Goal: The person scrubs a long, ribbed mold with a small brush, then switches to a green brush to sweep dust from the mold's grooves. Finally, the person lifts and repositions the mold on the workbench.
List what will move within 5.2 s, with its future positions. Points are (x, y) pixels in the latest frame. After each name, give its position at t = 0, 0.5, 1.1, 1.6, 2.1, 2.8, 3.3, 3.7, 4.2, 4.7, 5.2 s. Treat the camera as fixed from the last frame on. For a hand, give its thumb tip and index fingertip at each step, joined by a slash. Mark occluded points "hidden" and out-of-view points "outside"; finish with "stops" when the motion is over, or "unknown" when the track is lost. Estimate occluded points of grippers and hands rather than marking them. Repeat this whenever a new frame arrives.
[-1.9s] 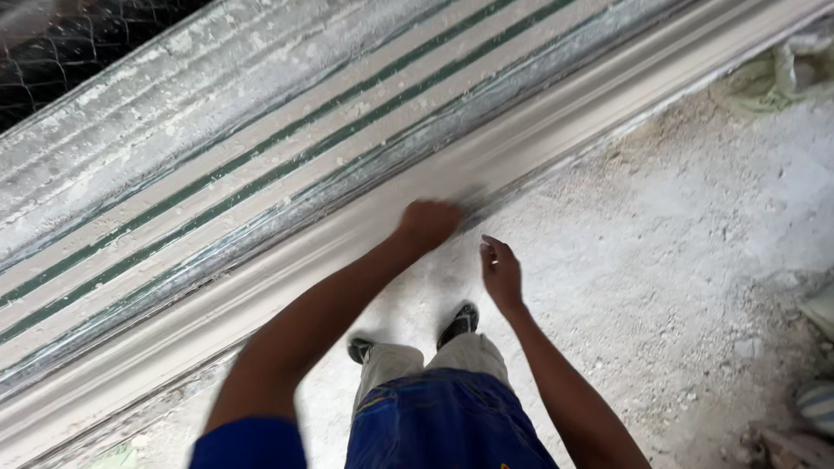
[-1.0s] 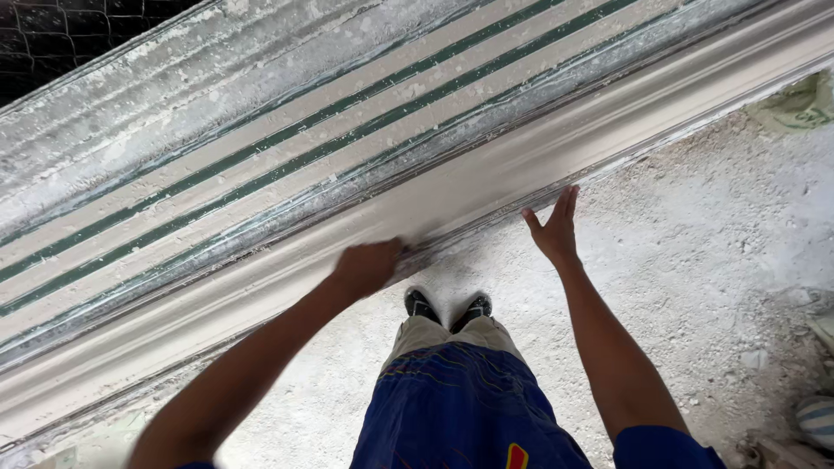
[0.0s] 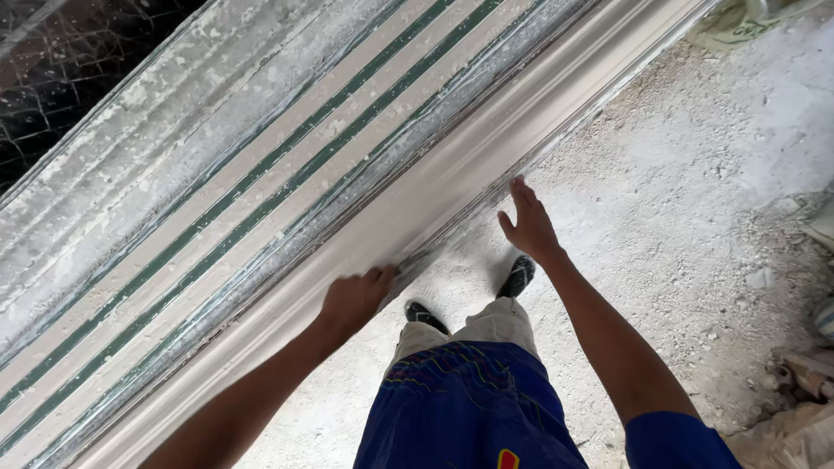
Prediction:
dark metal scraper with purple handle: (395, 272) (510, 173) (530, 189) (464, 276) (538, 210) (569, 202) (598, 170) (554, 199) (645, 136) (614, 177) (579, 216)
left hand: (383, 287)/(389, 264) (500, 188)/(496, 184) (515, 213)/(506, 210) (434, 295)/(451, 274) (516, 232)/(527, 211) (554, 215)/(551, 210) (579, 192)/(573, 191) (551, 212)/(543, 202) (635, 159)/(630, 149) (586, 205)/(607, 187) (550, 249)/(563, 225)
right hand: (498, 214)/(513, 181) (518, 243)/(506, 227) (601, 169)/(623, 135) (613, 180)/(619, 144) (612, 189)/(607, 154) (617, 189)/(610, 161) (619, 194)/(601, 186) (691, 125)/(717, 91) (687, 126)/(700, 100) (691, 136)/(697, 104) (696, 136)/(714, 97)

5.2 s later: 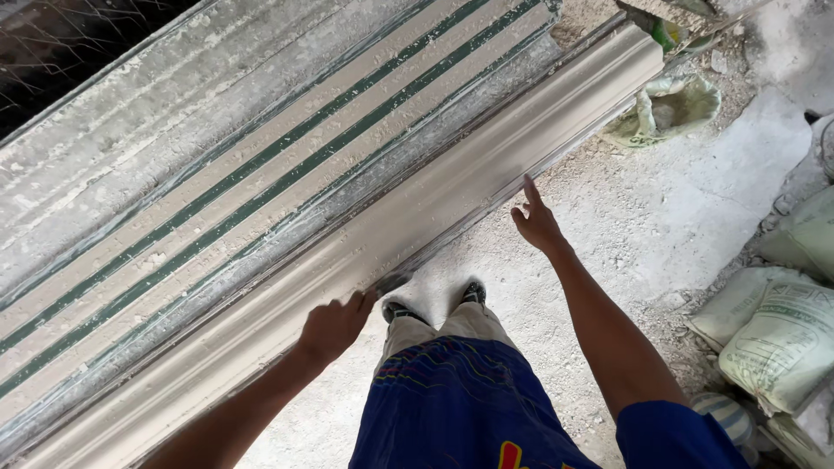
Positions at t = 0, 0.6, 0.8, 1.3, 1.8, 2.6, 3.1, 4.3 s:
dark metal scraper with purple handle: (383, 287) (475, 226) (414, 281) (505, 189) (391, 289) (512, 212) (474, 254) (490, 230)
left hand: (352, 318)/(365, 295) (460, 242)/(461, 228) (391, 317)/(398, 290) (493, 204)/(492, 205) (373, 306)/(387, 285) (486, 228)/(492, 212) (473, 272)/(476, 250) (473, 248)/(478, 232)
right hand: (513, 211)/(528, 176) (522, 212)/(541, 176) (526, 216)/(540, 180) (531, 221)/(538, 194) (542, 194)/(562, 166) (534, 217)/(552, 188) (527, 231)/(539, 208) (595, 173)/(596, 165)

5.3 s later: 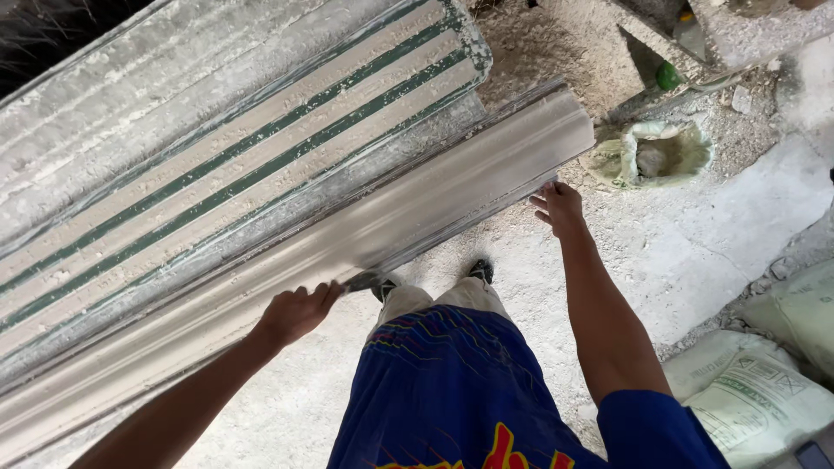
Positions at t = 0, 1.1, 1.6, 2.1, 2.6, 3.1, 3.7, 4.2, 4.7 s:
dark metal scraper with purple handle: (354, 283) (508, 218) (489, 230) (424, 259) (494, 227) (502, 221) (495, 227) (505, 230) (532, 215)
left hand: (335, 291)/(349, 271) (488, 235)/(491, 223) (468, 248)/(470, 239) (383, 284)/(396, 265) (467, 243)/(474, 230) (474, 241)/(478, 232) (482, 241)/(485, 230) (481, 240)/(488, 227) (490, 235)/(494, 221)
right hand: (550, 183)/(543, 186) (541, 210)/(534, 213) (533, 213)/(525, 215) (528, 213)/(523, 218) (530, 215)/(525, 222) (530, 219)/(525, 220) (527, 222)/(523, 221) (527, 225)/(522, 226) (528, 226)/(521, 229)

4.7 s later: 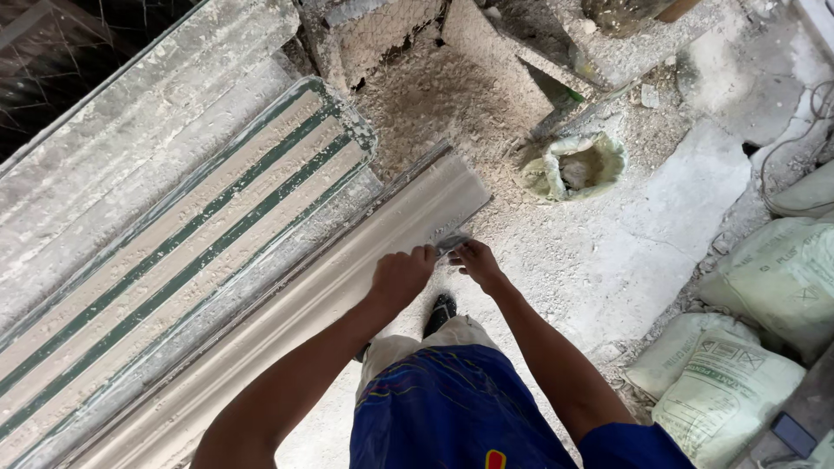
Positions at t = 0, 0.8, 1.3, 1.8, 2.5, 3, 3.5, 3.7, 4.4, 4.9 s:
dark metal scraper with purple handle: (444, 246) (438, 239) (455, 222) (324, 279) outside outside outside outside outside outside
left hand: (408, 273)/(410, 259) (429, 258)/(430, 232) (458, 236)/(461, 229) (325, 320)/(317, 298) outside outside outside outside outside outside
right hand: (456, 247)/(451, 250) (452, 245)/(444, 251) (475, 259)/(467, 259) (431, 266)/(430, 263) (260, 436)/(263, 434) outside outside outside outside outside

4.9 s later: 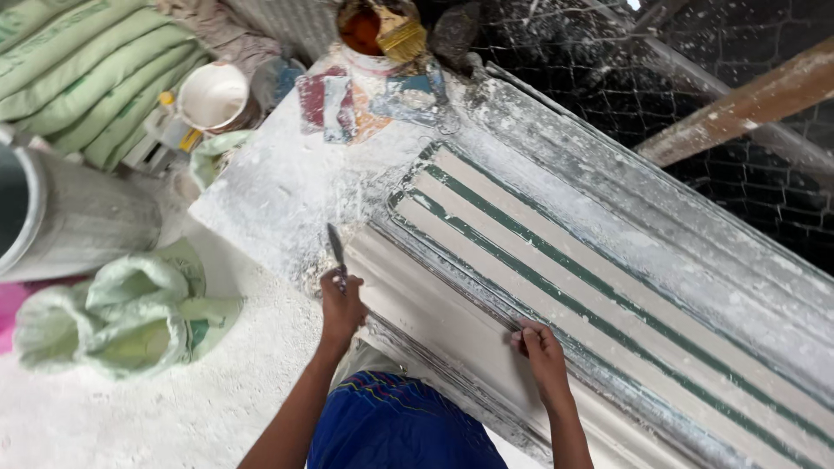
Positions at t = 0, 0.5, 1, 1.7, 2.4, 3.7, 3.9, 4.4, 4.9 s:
dark metal scraper with purple handle: (338, 254) (408, 269) (368, 134) (398, 9) stops
green hand brush: hidden hidden hidden outside outside (518, 129) (480, 89) (468, 23) (529, 59)
left hand: (356, 276)/(340, 269) (418, 269)/(404, 261) (394, 163)/(385, 146) (450, 65)/(454, 44) outside (507, 144)/(495, 159) (483, 108)/(484, 84) (456, 47)/(453, 36) (506, 88)/(503, 87)
right hand: (529, 330)/(519, 323) (471, 332)/(464, 326) (479, 313)/(476, 305) (716, 189)/(715, 176) outside (606, 273)/(632, 261) (617, 268)/(642, 257) (649, 226)/(665, 217) (646, 223)/(665, 218)

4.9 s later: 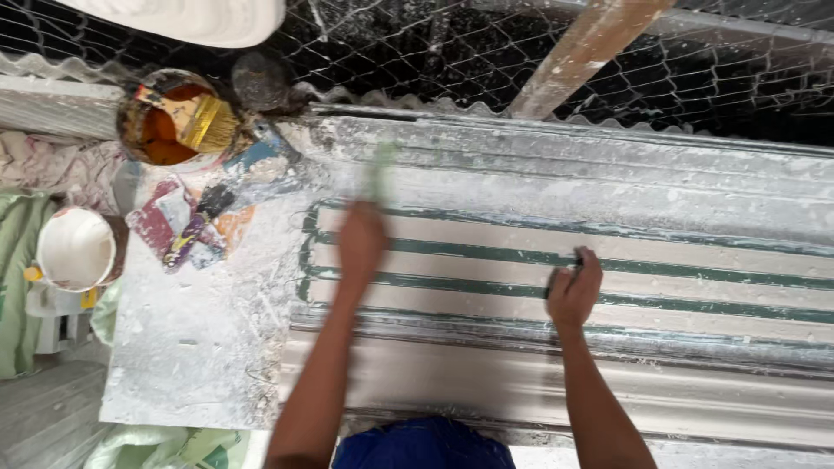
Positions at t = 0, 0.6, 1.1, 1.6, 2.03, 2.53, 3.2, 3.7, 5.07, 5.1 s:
green hand brush: (378, 176) (429, 184) (684, 186) (694, 234) (493, 264) (496, 245) (333, 290) (459, 294) (517, 407) (535, 412)
left hand: (374, 214)/(372, 211) (420, 214)/(421, 206) (662, 207)/(655, 197) (706, 256)/(714, 229) (519, 260)/(508, 249) (507, 267)/(485, 254) (344, 291)/(348, 289) (448, 316)/(439, 285) (517, 411)/(511, 393) (536, 415)/(531, 396)
right hand: (569, 265)/(581, 248) (574, 264)/(575, 240) (704, 259)/(699, 239) (774, 269)/(762, 244) (786, 311)/(775, 301) (756, 302)/(746, 279) (680, 348)/(671, 339) (587, 352)/(591, 325) (611, 411)/(591, 403) (611, 409)/(587, 400)

